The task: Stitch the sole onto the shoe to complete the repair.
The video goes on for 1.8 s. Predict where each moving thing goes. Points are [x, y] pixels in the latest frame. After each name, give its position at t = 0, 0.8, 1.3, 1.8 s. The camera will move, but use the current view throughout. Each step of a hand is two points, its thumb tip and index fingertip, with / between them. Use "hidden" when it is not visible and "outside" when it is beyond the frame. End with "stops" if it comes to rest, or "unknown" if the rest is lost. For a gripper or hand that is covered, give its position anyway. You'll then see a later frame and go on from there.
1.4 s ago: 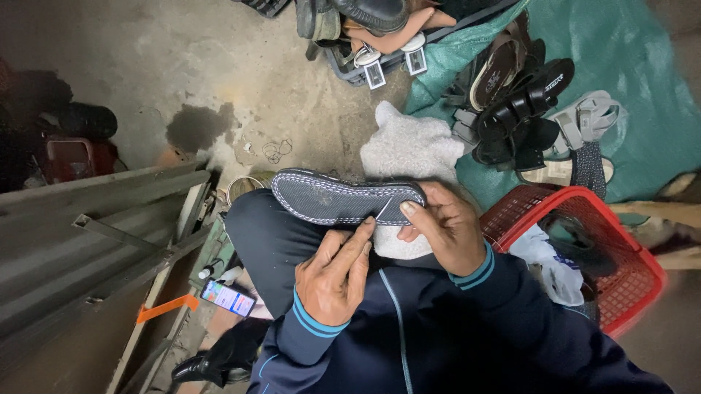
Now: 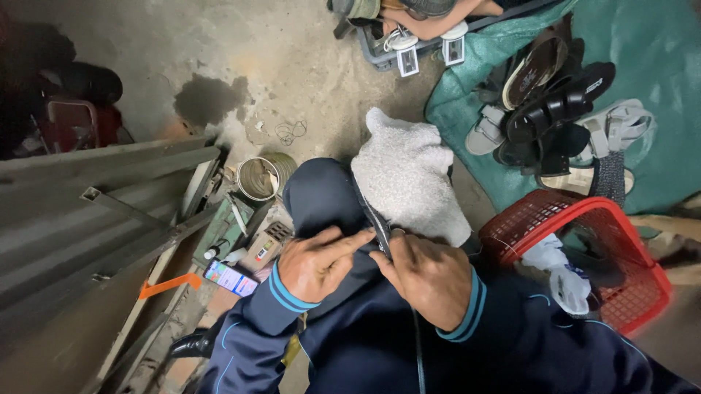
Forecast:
dark stitched shoe sole: [370, 216] [365, 240] stops
wooden-handled stitching awl: [353, 238] [320, 252] stops
left hand: [346, 251]/[367, 230] [479, 317]/[493, 314] [279, 252]/[300, 236] [326, 221]/[337, 210]
right hand: [369, 254]/[397, 245] [420, 199]/[393, 175] [585, 174]/[596, 161] [431, 249]/[414, 236]

